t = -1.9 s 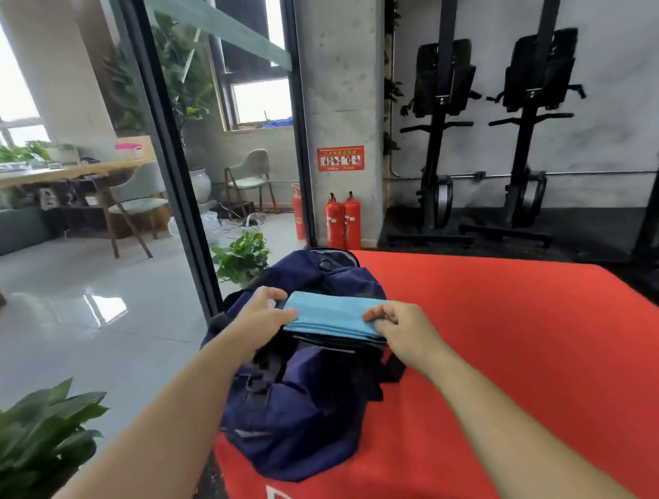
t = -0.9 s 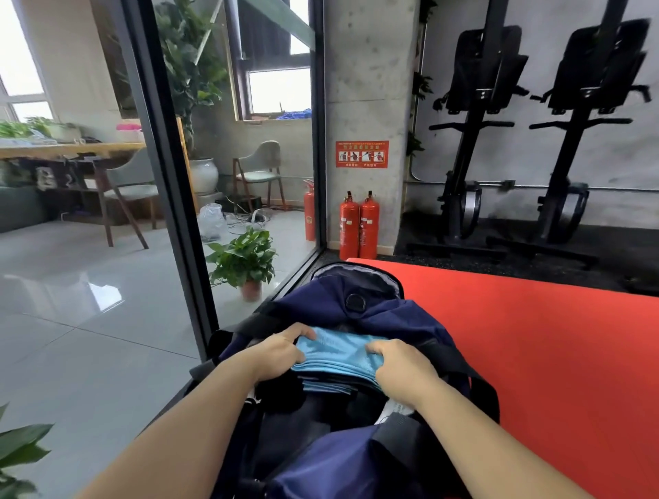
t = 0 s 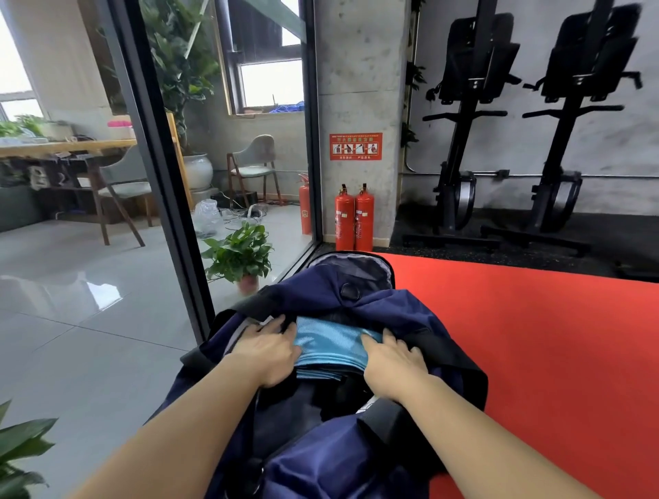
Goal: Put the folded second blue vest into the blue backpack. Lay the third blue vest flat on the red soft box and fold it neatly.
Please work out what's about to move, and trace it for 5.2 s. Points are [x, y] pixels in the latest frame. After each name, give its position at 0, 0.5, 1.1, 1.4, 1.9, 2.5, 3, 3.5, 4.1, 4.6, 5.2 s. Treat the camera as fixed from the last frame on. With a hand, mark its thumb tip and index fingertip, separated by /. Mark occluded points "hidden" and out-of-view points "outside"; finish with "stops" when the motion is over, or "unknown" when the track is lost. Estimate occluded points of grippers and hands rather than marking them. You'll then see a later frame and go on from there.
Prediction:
folded light blue vest: [331, 345] [374, 371] [374, 371] hidden hidden hidden hidden hidden hidden hidden hidden
left hand: [294, 338]/[286, 315] [350, 344]/[347, 340] outside unknown
right hand: [376, 364]/[365, 333] [463, 378]/[446, 379] outside unknown

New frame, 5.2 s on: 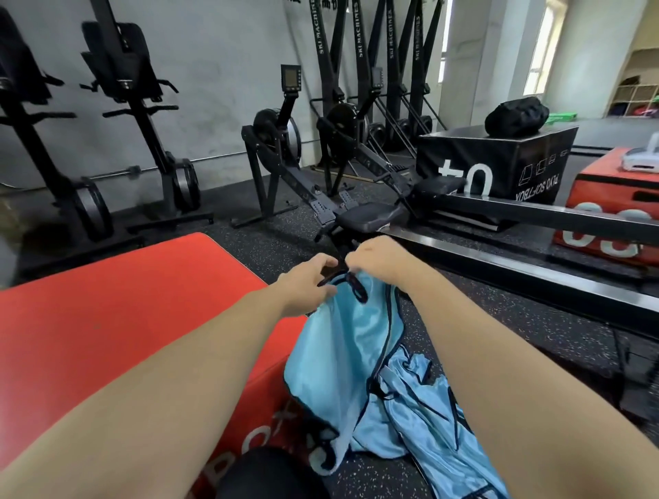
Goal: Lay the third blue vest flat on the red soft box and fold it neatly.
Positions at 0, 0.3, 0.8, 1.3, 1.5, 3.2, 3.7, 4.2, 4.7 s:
light blue vest with black trim and straps: [338, 355] [355, 355] [366, 380] [367, 377] [371, 371] [269, 267] [200, 288] [159, 328] [150, 337]
left hand: [337, 289]/[337, 266] [335, 306]/[341, 290] [324, 300]/[310, 306] [324, 282]/[323, 288] [318, 270]/[320, 278] [151, 212]/[155, 215] [44, 268]/[37, 280] outside [105, 352]/[111, 339]
right hand: [343, 272]/[345, 266] [351, 280]/[364, 289] [364, 292]/[372, 291] [365, 307]/[374, 304] [370, 308]/[391, 297] [207, 207]/[195, 206] [80, 294]/[92, 293] outside [144, 343]/[154, 341]

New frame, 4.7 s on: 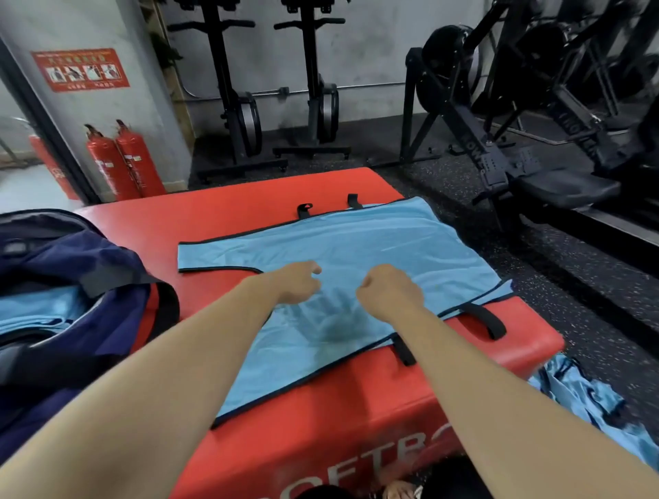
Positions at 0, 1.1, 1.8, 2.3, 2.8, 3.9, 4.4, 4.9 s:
light blue vest with black trim and straps: [350, 278] [327, 287] [352, 299] [354, 302] [357, 308] [339, 288] stops
left hand: [317, 283]/[315, 269] [346, 368]/[349, 354] [353, 333]/[351, 335] [405, 395]/[367, 307] [381, 345]/[351, 271] [300, 222]/[300, 226] [292, 226]/[272, 220] [286, 220]/[282, 220]
right hand: [363, 289]/[366, 288] [490, 318]/[472, 305] [532, 332]/[516, 331] [398, 310]/[387, 288] [391, 271]/[389, 254] [402, 206]/[396, 210] [386, 216]/[382, 210] [396, 209]/[398, 200]

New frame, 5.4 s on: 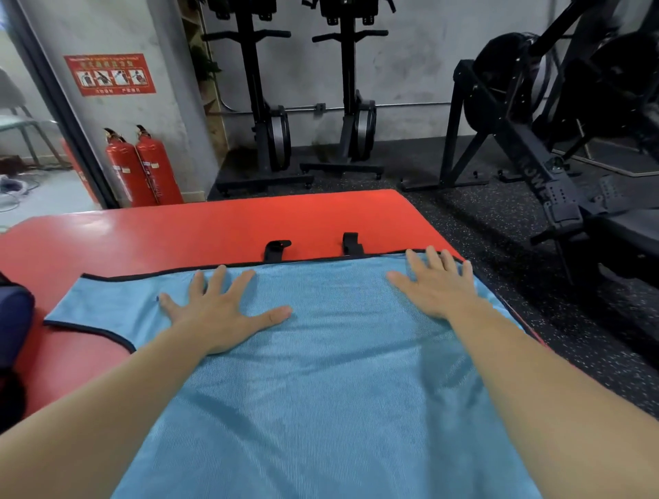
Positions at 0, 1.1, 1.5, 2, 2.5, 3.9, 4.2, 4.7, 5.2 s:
light blue vest with black trim and straps: [319, 381] [313, 442] [325, 453] [312, 395] [317, 377] outside outside outside outside
left hand: [288, 308]/[251, 269] outside/[251, 424] [293, 491]/[255, 369] [251, 277]/[243, 261] [245, 271]/[232, 270] outside outside outside outside
right hand: [391, 272]/[409, 248] [375, 494]/[406, 394] [434, 400]/[462, 355] [381, 260]/[389, 264] [384, 264]/[396, 262] outside/[563, 481] outside outside outside

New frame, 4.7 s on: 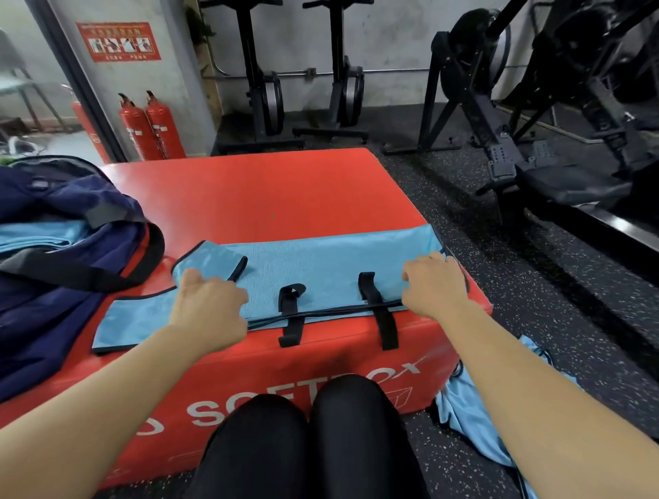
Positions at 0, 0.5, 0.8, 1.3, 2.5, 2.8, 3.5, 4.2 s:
light blue vest with black trim and straps: [309, 280] [315, 275] [312, 278] [307, 275] [317, 270] [311, 275] [295, 276] [307, 275]
left hand: [236, 307]/[241, 304] [291, 244]/[295, 301] [297, 299]/[294, 308] [307, 308]/[301, 313] [380, 302]/[369, 270] [382, 303]/[370, 268] [384, 304]/[370, 268] [201, 283]/[208, 279]
right hand: [412, 285]/[406, 273] [360, 260]/[372, 281] [360, 288]/[369, 284] [356, 289]/[375, 265] [383, 306]/[382, 303] [437, 294]/[440, 288] [392, 274]/[420, 259] [245, 305]/[267, 272]

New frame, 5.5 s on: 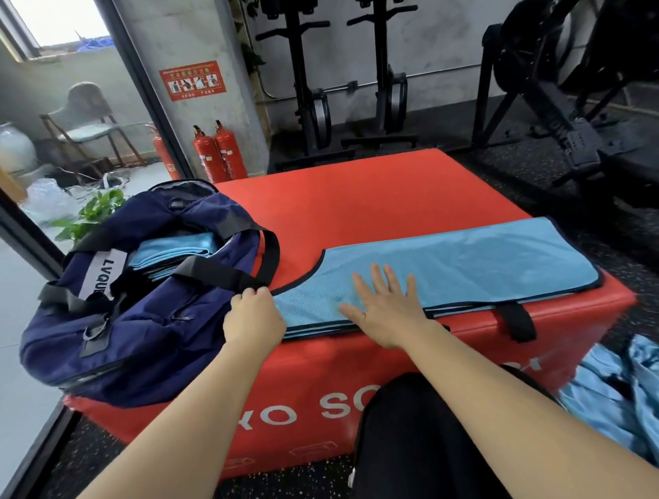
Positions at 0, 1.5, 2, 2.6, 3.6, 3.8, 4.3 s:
light blue vest with black trim and straps: [422, 276] [489, 268] [472, 262] [491, 262] [494, 262] [495, 261] [497, 271]
left hand: [270, 308]/[263, 300] [407, 275]/[400, 267] [423, 303]/[399, 259] [436, 308]/[444, 257] [503, 290]/[460, 258] [510, 295]/[463, 259] [516, 263]/[495, 236]
right hand: [344, 303]/[356, 271] [416, 262]/[426, 265] [492, 241]/[505, 241] [584, 266]/[593, 267] [509, 264]/[518, 242] [542, 266]/[545, 249] [549, 265]/[551, 248]

